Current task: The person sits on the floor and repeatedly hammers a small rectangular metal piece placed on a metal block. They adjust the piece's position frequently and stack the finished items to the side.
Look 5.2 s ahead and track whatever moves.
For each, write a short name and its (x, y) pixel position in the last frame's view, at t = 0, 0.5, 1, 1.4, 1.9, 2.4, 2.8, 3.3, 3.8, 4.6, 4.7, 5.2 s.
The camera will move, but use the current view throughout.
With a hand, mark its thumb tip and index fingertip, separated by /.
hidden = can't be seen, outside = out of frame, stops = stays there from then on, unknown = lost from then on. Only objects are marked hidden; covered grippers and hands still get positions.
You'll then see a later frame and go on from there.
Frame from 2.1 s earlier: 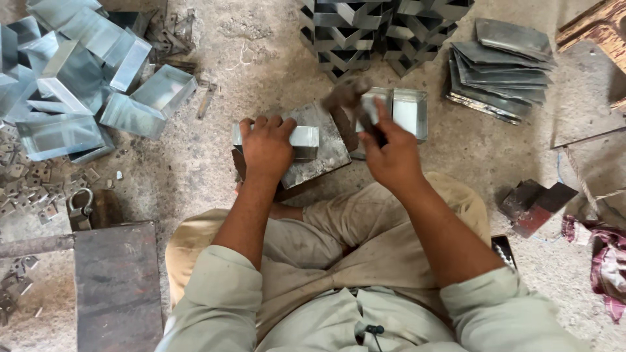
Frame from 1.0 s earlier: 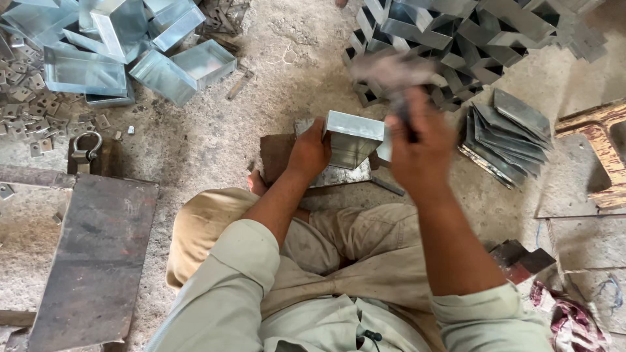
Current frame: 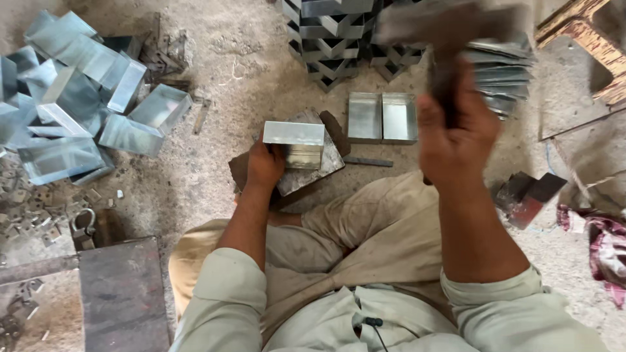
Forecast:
ball-peen hammer: (446, 73) (364, 120) (370, 123) (352, 132) (363, 140) (510, 130) (329, 120) (357, 154) (363, 154) (513, 92) (453, 96) (335, 134)
rectangular sheet-metal box: (293, 145) (291, 142) (274, 147) (276, 151) (288, 148) (265, 161) (263, 161) (284, 151) (292, 162) (273, 148) stops
left hand: (275, 139)/(275, 127) (275, 140)/(272, 131) (275, 143)/(280, 133) (276, 146)/(283, 134) (298, 177)/(275, 121) (268, 151)/(239, 130) (268, 155)/(239, 132) (298, 179)/(269, 120) (286, 179)/(285, 131) (267, 145)/(273, 133) stops
right hand: (416, 104)/(440, 68) (364, 138)/(369, 109) (368, 143)/(375, 116) (350, 144)/(351, 120) (358, 150)/(359, 132) (473, 121)/(487, 103) (328, 140)/(333, 111) (348, 156)/(348, 153) (353, 150)/(354, 153) (467, 108)/(488, 89) (423, 100)/(442, 77) (338, 146)/(340, 120)

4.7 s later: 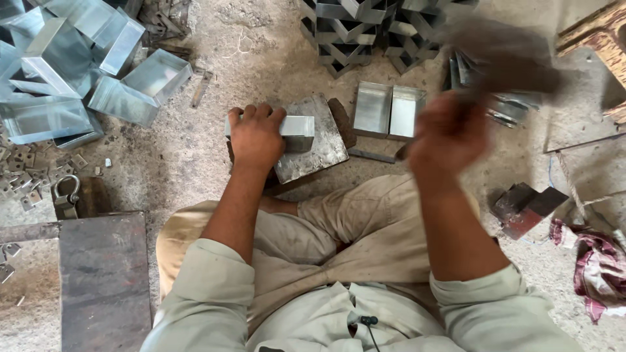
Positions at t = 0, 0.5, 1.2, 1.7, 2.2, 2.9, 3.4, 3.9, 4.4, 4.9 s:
ball-peen hammer: (474, 96) (344, 124) (330, 100) (347, 126) (369, 126) (359, 146) (395, 118) (340, 137) (365, 139) (399, 117)
rectangular sheet-metal box: (278, 132) (280, 132) (313, 118) (310, 117) (290, 133) (286, 137) (292, 112) (289, 106) (291, 107) (268, 149)
left hand: (274, 128)/(280, 117) (275, 127)/(282, 116) (288, 120)/(284, 117) (283, 120)/(280, 106) (282, 126)/(290, 119) (300, 140)/(276, 107) (308, 152)/(256, 84) (307, 146)/(255, 83) (309, 146)/(259, 82) (270, 131)/(245, 113)
right hand: (443, 97)/(465, 75) (346, 136)/(351, 109) (331, 113)/(335, 95) (342, 134)/(352, 114) (361, 138)/(365, 124) (355, 157)/(356, 145) (391, 135)/(398, 118) (357, 152)/(360, 130) (359, 155)/(370, 130) (385, 137)/(391, 116)

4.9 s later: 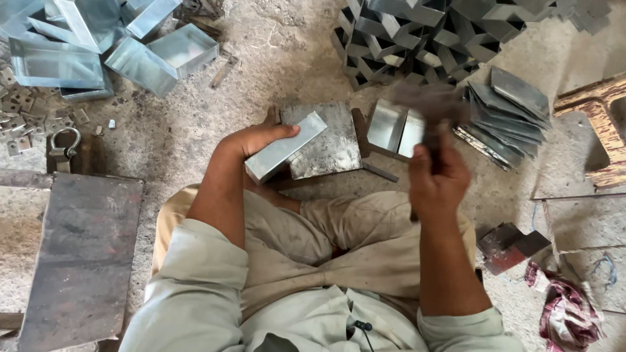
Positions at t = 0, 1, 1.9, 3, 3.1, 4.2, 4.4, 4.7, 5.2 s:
ball-peen hammer: (431, 137) (365, 165) (346, 172) (362, 168) (360, 169) (422, 120) (361, 138) (364, 140) (383, 142)
rectangular sheet-metal box: (285, 148) (146, 27) (105, 1) stops
rectangular sheet-metal box: (386, 126) (386, 126) (384, 127) (303, 126) (292, 126) (292, 129) (291, 128) (296, 131) (301, 132)
left hand: (296, 130)/(268, 109) (217, 89)/(188, 36) (266, 126)/(255, 107) (289, 134)/(281, 125) (268, 121)/(266, 104) (299, 124)/(307, 117) (300, 125)/(307, 117) (303, 127)/(310, 121) (305, 128)/(314, 120)
right hand: (413, 153)/(421, 135) (354, 169)/(359, 161) (377, 155)/(379, 147) (352, 169)/(369, 160) (352, 176)/(369, 159) (397, 136)/(417, 115) (369, 143)/(379, 118) (367, 150)/(374, 127) (374, 153)/(386, 129)

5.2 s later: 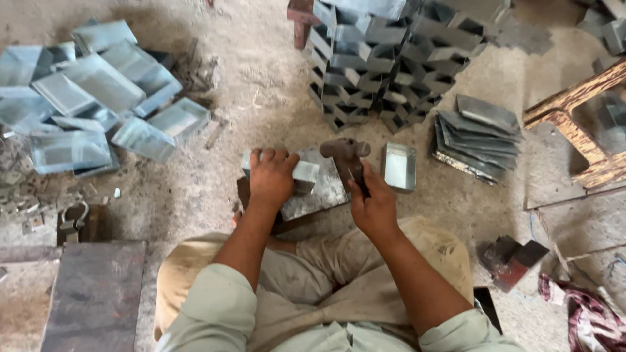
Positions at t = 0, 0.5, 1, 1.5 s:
ball-peen hammer: (356, 173) (350, 186) (345, 166) (351, 194)
rectangular sheet-metal box: (283, 173) (293, 182) (294, 181) (287, 175)
left hand: (287, 169)/(295, 160) (292, 167)/(286, 151) (291, 210)/(289, 158) (286, 202)/(283, 150)
right hand: (350, 184)/(357, 161) (351, 194)/(353, 179) (345, 172)/(345, 154) (344, 194)/(339, 174)

